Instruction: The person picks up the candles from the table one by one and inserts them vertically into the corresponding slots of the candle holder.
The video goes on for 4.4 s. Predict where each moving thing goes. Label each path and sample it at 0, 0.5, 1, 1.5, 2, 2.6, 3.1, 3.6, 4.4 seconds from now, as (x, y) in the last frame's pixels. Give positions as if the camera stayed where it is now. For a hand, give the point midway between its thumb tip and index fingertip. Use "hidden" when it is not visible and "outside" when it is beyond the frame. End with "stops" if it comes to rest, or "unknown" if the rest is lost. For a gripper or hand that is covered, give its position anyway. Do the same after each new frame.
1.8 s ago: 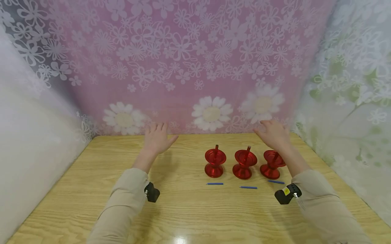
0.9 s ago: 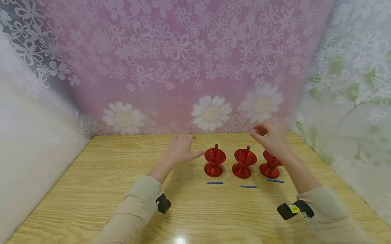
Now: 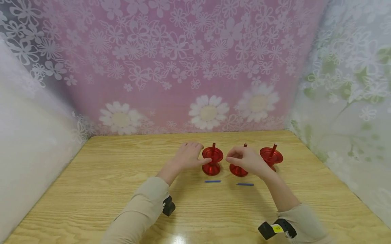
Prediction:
thin blue candle: (213, 182) (213, 182) (213, 182) (213, 182) (213, 182) (213, 182) (215, 180) (217, 173) (220, 153)
right hand: (231, 160) (225, 168) (220, 172) (219, 175) (217, 180) (218, 181) (220, 180) (222, 174) (224, 154)

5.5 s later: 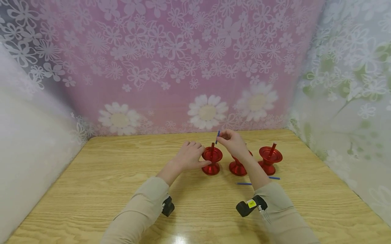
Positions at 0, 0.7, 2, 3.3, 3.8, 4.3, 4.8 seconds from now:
left hand: (211, 159) (210, 159) (211, 158) (210, 158) (216, 160) (230, 163) (238, 165)
right hand: (221, 138) (218, 139) (217, 139) (218, 141) (225, 139) (241, 140) (257, 149)

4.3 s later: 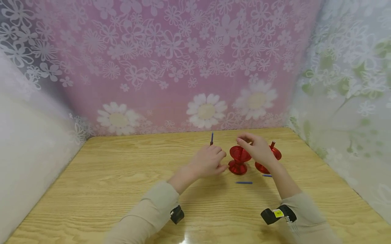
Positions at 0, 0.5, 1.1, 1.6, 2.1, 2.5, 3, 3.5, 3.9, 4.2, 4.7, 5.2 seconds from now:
thin blue candle: (244, 183) (244, 183) (244, 183) (244, 183) (244, 183) (243, 183) (244, 181) (249, 179) (251, 169) (252, 160) (254, 148) (254, 139)
left hand: (229, 162) (237, 165) stops
right hand: (240, 139) (255, 148) (256, 166) (250, 175) (247, 180) (248, 182) (249, 181) (252, 179) (255, 170) (256, 161) (256, 148) (256, 139)

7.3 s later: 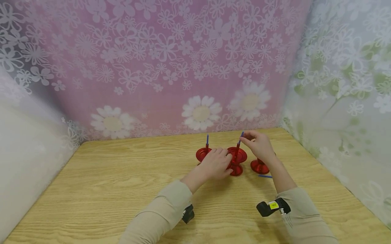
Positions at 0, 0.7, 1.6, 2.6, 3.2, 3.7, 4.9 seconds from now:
left hand: (234, 166) (233, 165) (234, 165) (234, 165) (244, 166) (258, 165) (264, 166)
right hand: (244, 138) (244, 137) (244, 138) (243, 140) (258, 141) (282, 147) (272, 176)

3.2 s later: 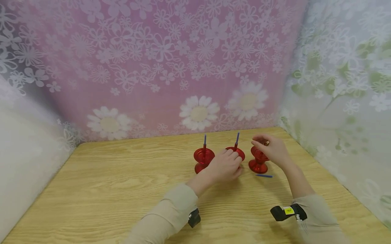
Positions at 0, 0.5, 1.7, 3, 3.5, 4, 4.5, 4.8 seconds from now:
thin blue candle: (265, 176) (265, 176) (265, 176) (270, 179) (283, 172) (288, 158) (285, 148) (284, 143)
left hand: (242, 166) (256, 165) (262, 165) stops
right hand: (256, 141) (280, 146) (269, 175) (275, 179) (287, 172) (292, 158) (289, 150) (286, 143)

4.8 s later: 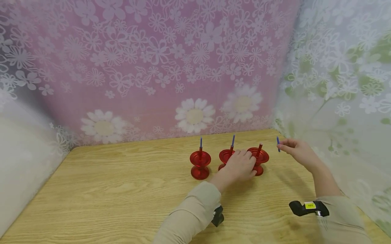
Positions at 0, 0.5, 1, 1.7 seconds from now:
thin blue candle: (279, 144) (268, 138) (264, 138) (264, 139)
right hand: (280, 145) (270, 139) (267, 139) (266, 140)

